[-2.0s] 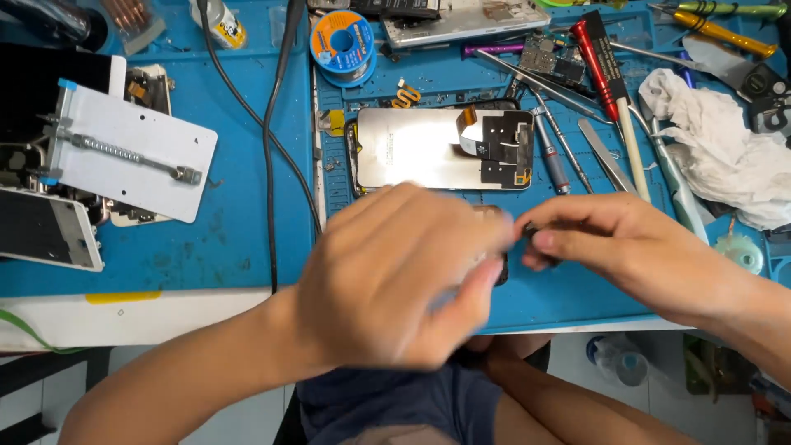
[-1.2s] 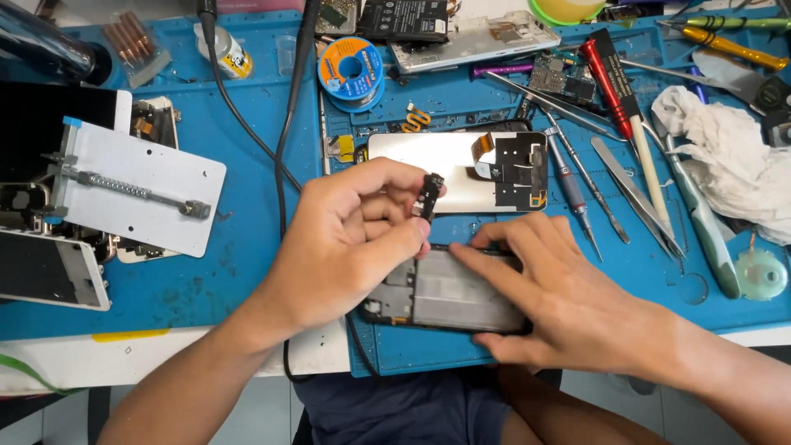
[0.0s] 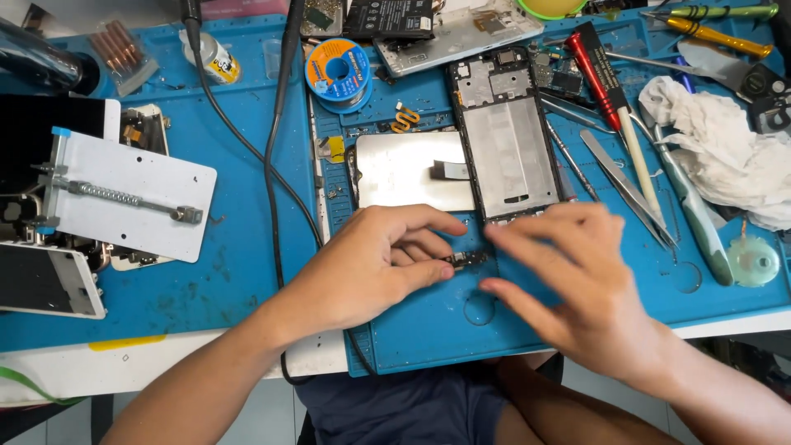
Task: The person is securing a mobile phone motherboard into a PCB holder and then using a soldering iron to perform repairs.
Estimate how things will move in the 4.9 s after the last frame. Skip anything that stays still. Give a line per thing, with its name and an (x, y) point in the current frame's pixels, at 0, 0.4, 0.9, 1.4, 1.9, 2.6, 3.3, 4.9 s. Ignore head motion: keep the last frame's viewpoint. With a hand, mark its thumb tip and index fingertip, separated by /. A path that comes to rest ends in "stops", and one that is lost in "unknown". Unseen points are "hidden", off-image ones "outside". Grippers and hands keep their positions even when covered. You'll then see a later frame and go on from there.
small black circuit board: (467, 260) (465, 276) (476, 264) (483, 260) (490, 258) (495, 253) (484, 270) hidden
silver PCB holder with spring clamp: (129, 198) (129, 198) (139, 199) (214, 286) (411, 330) (438, 292) (435, 290) (417, 293)
left hand: (451, 270)/(469, 238) (238, 241)/(215, 217) (127, 223)/(165, 201) (227, 297)/(235, 272) (461, 354)/(449, 350) (458, 284)/(464, 284) (441, 322)/(402, 278) (360, 254)/(397, 228)
right hand: (487, 276)/(494, 230) (482, 280)/(485, 259) (487, 280)/(496, 254) (492, 276)/(500, 250) (499, 272)/(509, 247) (505, 268)/(513, 246) (494, 284)/(497, 263) unknown

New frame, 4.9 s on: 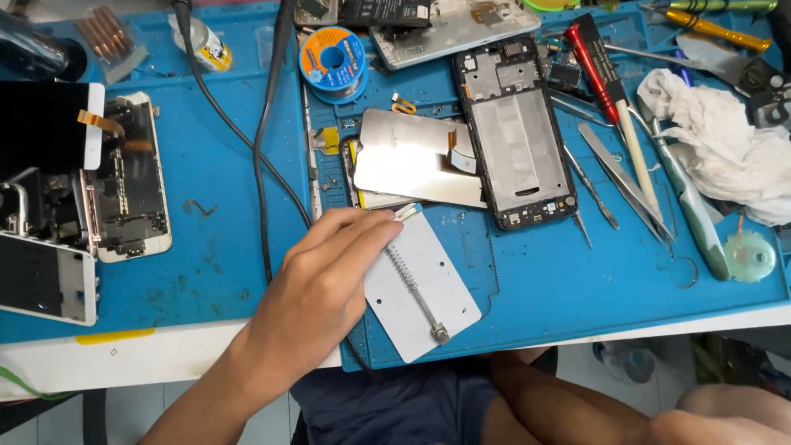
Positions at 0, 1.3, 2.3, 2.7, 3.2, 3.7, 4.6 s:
small black circuit board: hidden hidden hidden (480, 243) (473, 259) (474, 266) (461, 257)
silver PCB holder with spring clamp: (414, 284) (412, 295) (456, 295) stops
left hand: (358, 246)/(395, 219) (348, 239)/(388, 224) (409, 239)/(432, 245) (431, 246)/(449, 228) (438, 258)/(446, 257) (435, 273)/(455, 273) (428, 247)/(438, 241)

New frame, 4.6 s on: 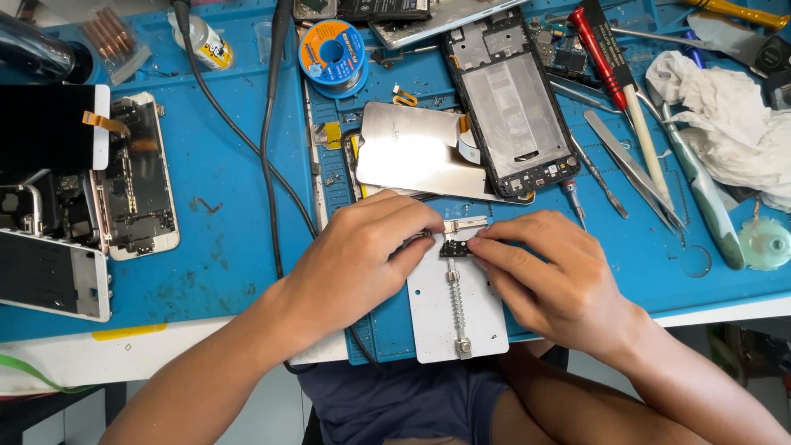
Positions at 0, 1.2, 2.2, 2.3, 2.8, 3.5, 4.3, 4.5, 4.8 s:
small black circuit board: (462, 248) (463, 247) (459, 249) (458, 249) (448, 243) (455, 249) (436, 247) (435, 248) (449, 242)
left hand: (429, 239)/(438, 233) (454, 262)/(458, 231) (453, 257)/(447, 242) (451, 260)/(440, 245) (424, 251)/(437, 223) (427, 254)/(469, 224) (452, 247)/(453, 217) (449, 258)/(451, 225) (447, 245)/(445, 230)
right hand: (488, 260)/(475, 246) (490, 257)/(481, 247) (484, 254)/(480, 242) (481, 256)/(482, 243) (474, 255)/(480, 246) (473, 260)/(472, 248) (472, 264)/(463, 246) (473, 264)/(464, 246) (477, 257)/(469, 244)

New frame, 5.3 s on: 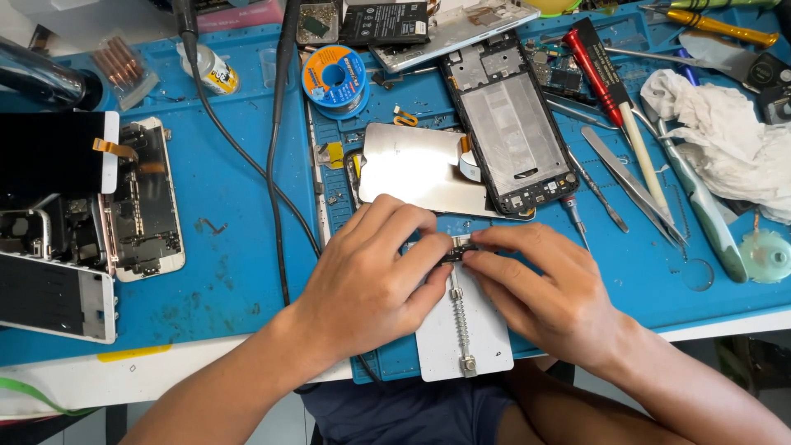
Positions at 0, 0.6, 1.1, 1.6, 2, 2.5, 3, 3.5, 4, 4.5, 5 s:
small black circuit board: (456, 253) (451, 256) (440, 259) (441, 258) (442, 256) (444, 255) (444, 254) (448, 253) (438, 254) stops
left hand: (444, 254)/(438, 250) (442, 260)/(436, 251) (435, 274)/(421, 257) (438, 276)/(430, 242) (441, 269)/(423, 242) (443, 269)/(416, 253) (438, 263)/(413, 255) (437, 257)/(440, 244) stops
right hand: (477, 269)/(470, 257) (471, 267)/(475, 260) (469, 270)/(468, 259) (472, 268)/(475, 264) (473, 266)/(476, 261) (474, 265)/(477, 260) (472, 262)/(475, 257) (469, 258)/(476, 252) (464, 261)/(449, 240) stops

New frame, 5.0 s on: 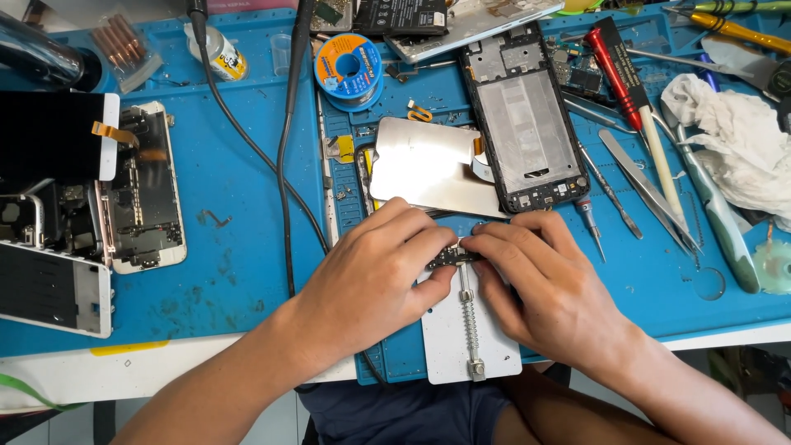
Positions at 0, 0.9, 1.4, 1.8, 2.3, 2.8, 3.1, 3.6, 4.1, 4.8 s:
left hand: (450, 260)/(451, 240) (449, 264)/(451, 239) (450, 265)/(452, 242) (449, 266)/(451, 246) (448, 266)/(452, 244) (442, 270)/(460, 237) (444, 277)/(457, 254) (446, 276)/(450, 256) stops
right hand: (476, 263)/(468, 242) (481, 252)/(474, 251) (483, 256)/(466, 253) (474, 259)/(459, 256) (475, 261)/(459, 252) (504, 252)/(480, 240) (489, 254)/(479, 238) (475, 257)/(469, 234) (482, 254)/(476, 231) (490, 264)/(498, 247)

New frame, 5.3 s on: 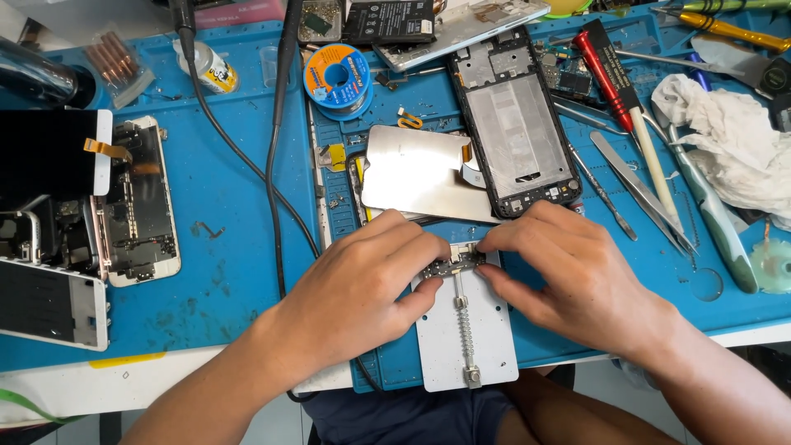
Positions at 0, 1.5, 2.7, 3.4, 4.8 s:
left hand: (437, 275)/(440, 260) (428, 276)/(454, 231) (428, 275)/(455, 235) (405, 280)/(464, 245) (409, 241)/(430, 230)
right hand: (478, 269)/(486, 250) (476, 268)/(471, 245) (476, 269)/(474, 245) (476, 269)/(471, 244) (481, 274)/(484, 247)

